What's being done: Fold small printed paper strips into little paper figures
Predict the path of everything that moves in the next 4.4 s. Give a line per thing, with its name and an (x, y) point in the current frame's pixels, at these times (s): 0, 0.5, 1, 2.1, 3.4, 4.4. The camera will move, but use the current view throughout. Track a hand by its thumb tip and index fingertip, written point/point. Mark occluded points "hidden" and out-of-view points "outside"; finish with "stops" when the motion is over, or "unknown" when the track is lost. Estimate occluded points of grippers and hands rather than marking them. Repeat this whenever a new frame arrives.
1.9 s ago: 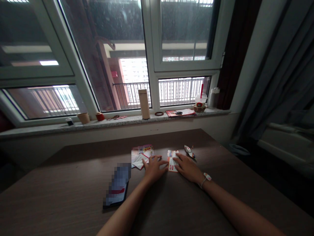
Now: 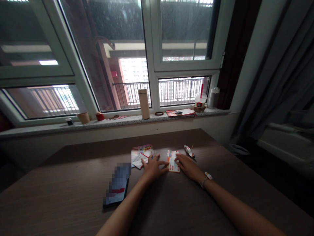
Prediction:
right hand: (178, 162)/(175, 162) (179, 170)/(175, 161) (180, 172)/(176, 163) (174, 170)/(173, 170) (182, 158)/(181, 158) (179, 160)/(180, 161)

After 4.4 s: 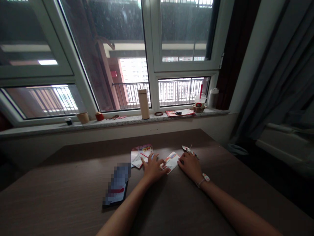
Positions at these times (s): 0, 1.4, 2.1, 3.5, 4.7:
right hand: (179, 160)/(180, 161) (172, 177)/(172, 163) (175, 168)/(174, 168) (174, 162)/(172, 158) (175, 181)/(172, 160)

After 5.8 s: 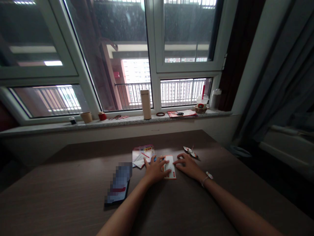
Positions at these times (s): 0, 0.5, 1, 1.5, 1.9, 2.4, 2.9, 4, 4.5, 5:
right hand: (177, 165)/(174, 164) (175, 163)/(173, 158) (175, 160)/(173, 155) (174, 161)/(173, 157) (174, 167)/(173, 158) (176, 178)/(174, 159) (176, 172)/(174, 160) (175, 162)/(173, 158) (175, 161)/(172, 156) (175, 166)/(172, 162)

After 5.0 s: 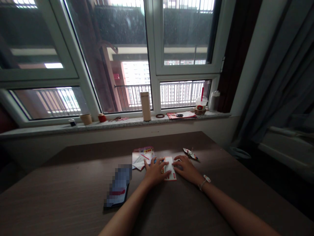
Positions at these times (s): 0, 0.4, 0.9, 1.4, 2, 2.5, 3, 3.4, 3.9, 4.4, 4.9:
left hand: (170, 172)/(168, 164) (163, 165)/(161, 160) (163, 165)/(160, 161) (164, 164)/(163, 160) (163, 163)/(164, 158) (166, 165)/(164, 157) (167, 167)/(164, 160) (164, 167)/(163, 162) (163, 167)/(163, 163) (168, 173)/(170, 166) (172, 183)/(171, 166)
right hand: (175, 168)/(172, 164) (175, 170)/(172, 164) (176, 169)/(172, 164) (176, 169)/(172, 164) (174, 170)/(171, 166) (171, 171)/(173, 167) (174, 167)/(175, 169) (179, 161)/(179, 164) (185, 164)/(185, 166) (177, 169)/(172, 168) (178, 172)/(172, 168)

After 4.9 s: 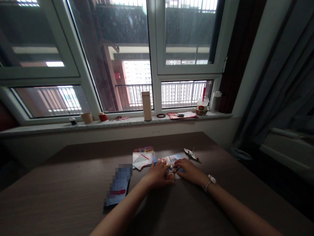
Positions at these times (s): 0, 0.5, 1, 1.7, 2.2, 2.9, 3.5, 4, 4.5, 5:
left hand: (173, 184)/(171, 166) (170, 185)/(170, 170) (169, 181)/(169, 171) (163, 172)/(166, 172) (160, 171)/(163, 156) (163, 176)/(166, 168) (167, 178)/(167, 169) (166, 177)/(166, 168) (167, 177)/(167, 169) (170, 183)/(173, 179)
right hand: (178, 172)/(173, 168) (176, 184)/(170, 170) (176, 182)/(172, 172) (180, 169)/(180, 171) (180, 167)/(178, 155) (179, 169)/(177, 168) (177, 171)/(173, 167) (177, 170)/(173, 166) (178, 169)/(173, 168) (178, 168)/(176, 166)

